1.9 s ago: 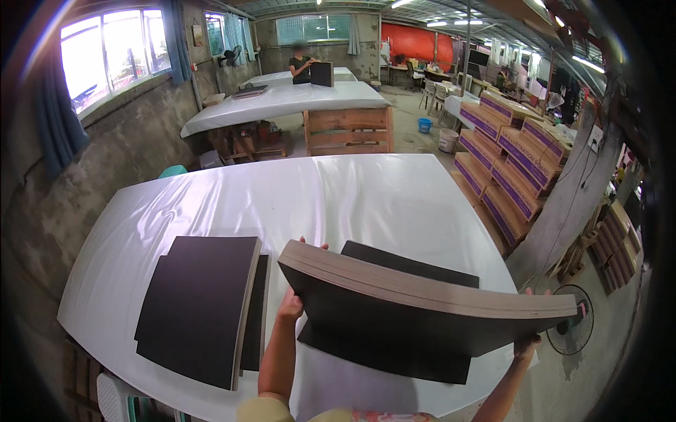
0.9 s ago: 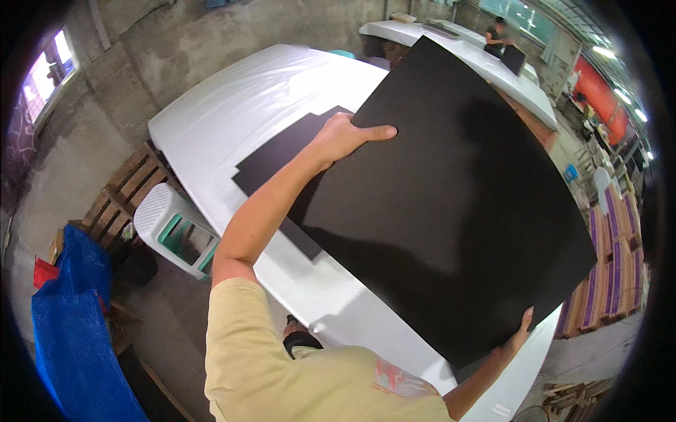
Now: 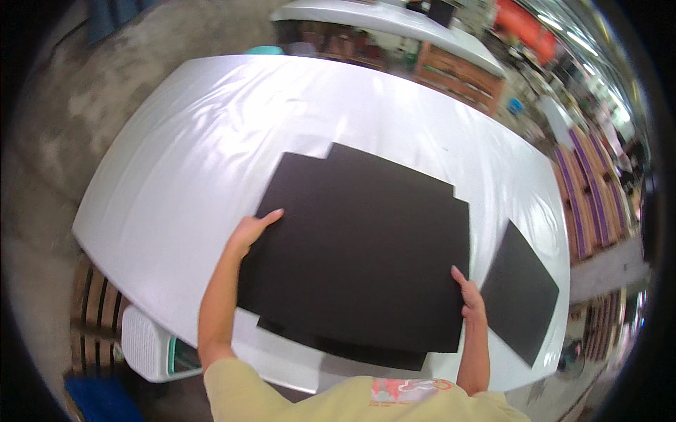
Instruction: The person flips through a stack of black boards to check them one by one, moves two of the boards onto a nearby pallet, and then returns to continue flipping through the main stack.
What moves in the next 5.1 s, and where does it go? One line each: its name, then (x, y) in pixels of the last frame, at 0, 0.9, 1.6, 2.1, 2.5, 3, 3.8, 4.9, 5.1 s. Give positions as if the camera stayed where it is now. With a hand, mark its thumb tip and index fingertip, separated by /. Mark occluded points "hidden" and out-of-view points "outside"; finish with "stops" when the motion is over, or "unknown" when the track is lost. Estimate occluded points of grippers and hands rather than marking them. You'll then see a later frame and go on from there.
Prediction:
stack of black boards: (357, 255) (379, 254) (413, 291) stops
left hand: (279, 214)/(268, 228) (273, 205)/(257, 209) (512, 325)/(530, 309) outside/(509, 417) (498, 412)/(501, 400) outside outside unknown
right hand: (455, 267)/(447, 272) (453, 265)/(442, 269) (495, 411)/(493, 409) outside outside outside unknown

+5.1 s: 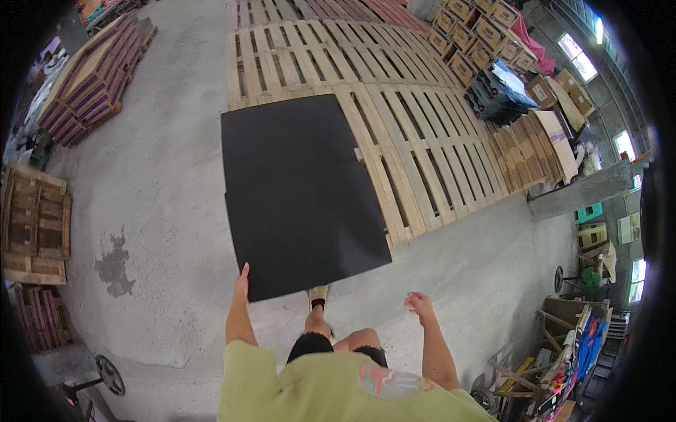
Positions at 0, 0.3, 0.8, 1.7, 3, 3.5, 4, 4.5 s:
thick stack of black boards: (308, 230) (319, 228) (328, 238) (352, 291) outside hidden hidden hidden
left hand: (253, 263)/(253, 270) (250, 253)/(252, 267) (266, 280)/(268, 297) (300, 321)/(295, 331) outside outside unknown
right hand: (411, 298)/(408, 299) (397, 248)/(396, 253) (396, 235)/(399, 241) (422, 253)/(412, 259) (90, 376)/(97, 376) outside unknown

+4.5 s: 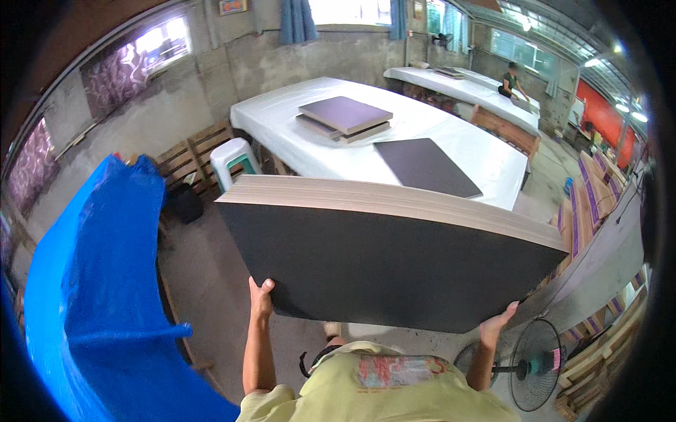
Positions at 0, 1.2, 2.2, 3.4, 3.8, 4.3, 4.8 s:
thick stack of black boards: (386, 255) (429, 165) (436, 143) (421, 146) (421, 142) (429, 121) (420, 119)
left hand: (271, 282)/(264, 263) (362, 140)/(364, 142) (436, 129)/(448, 108) (425, 130)/(436, 113) (418, 131)/(431, 113) (422, 131)/(432, 116) (414, 131)/(427, 115)
right hand: (517, 306)/(513, 289) (485, 219)/(490, 219) (444, 201)/(463, 213) (431, 208)/(450, 213) (427, 202)/(446, 204) (472, 143)/(468, 152) (452, 136)/(455, 137)

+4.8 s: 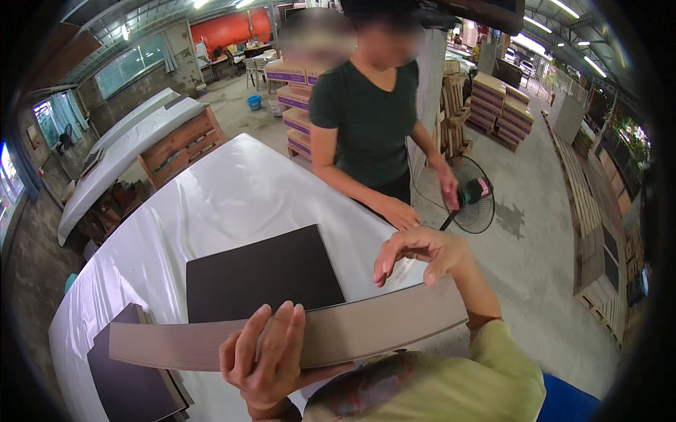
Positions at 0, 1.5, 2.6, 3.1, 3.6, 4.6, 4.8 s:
thick stack of black boards: (301, 335) (291, 327) (307, 323) (305, 316) (306, 310) (314, 306) (314, 306)
left hand: (352, 359)/(292, 314) (349, 357)/(299, 319) (345, 368)/(290, 319) (341, 357)/(290, 322) (342, 361)/(287, 313) (333, 357)/(287, 312) (336, 362)/(283, 310)
right hand: (432, 286)/(386, 271) (408, 298)/(359, 252) (415, 295)/(343, 235) (409, 284)/(344, 234) (393, 252)/(354, 239) (416, 280)/(350, 224) (413, 274)/(352, 226)

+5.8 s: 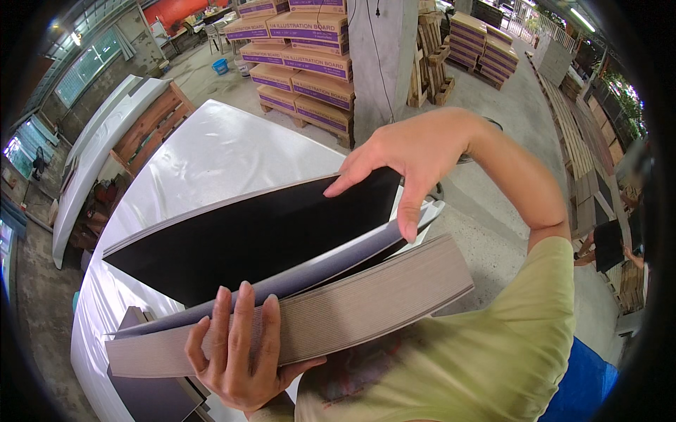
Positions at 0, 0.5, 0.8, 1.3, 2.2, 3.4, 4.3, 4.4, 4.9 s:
thick stack of black boards: (296, 298) (297, 303) (297, 302) (299, 305) (300, 315) (300, 318) (304, 314) stops
left hand: (331, 357)/(262, 305) (327, 353)/(266, 311) (325, 351)/(264, 312) (326, 355)/(264, 315) (330, 358)/(270, 321) (332, 368)/(270, 326) stops
right hand: (413, 243)/(337, 188) (397, 233)/(348, 219) (418, 256)/(341, 199) (418, 255)/(338, 197) (389, 216)/(338, 214) (394, 222)/(344, 212) (447, 270)/(350, 199) (448, 270)/(350, 202) (445, 265)/(356, 211)

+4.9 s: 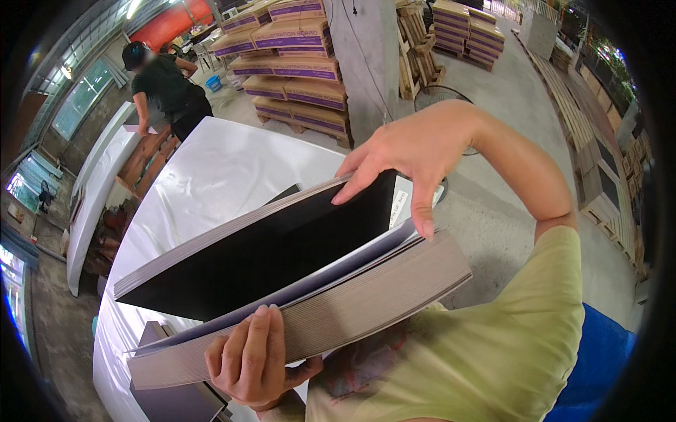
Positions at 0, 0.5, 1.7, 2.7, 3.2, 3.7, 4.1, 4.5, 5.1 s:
left hand: (322, 347)/(270, 314) (323, 346)/(270, 312) (323, 345)/(271, 315) (323, 349)/(273, 318) (312, 349)/(272, 313) (318, 348)/(270, 315) (304, 346)/(272, 312) (307, 346)/(271, 312) (299, 347)/(273, 314)
right hand: (434, 239)/(341, 197) (397, 203)/(357, 206) (391, 190)/(350, 188) (396, 193)/(347, 191) (432, 239)/(339, 182) (380, 188)/(332, 180) (421, 239)/(344, 178) (422, 231)/(342, 176) (414, 229)/(356, 195)

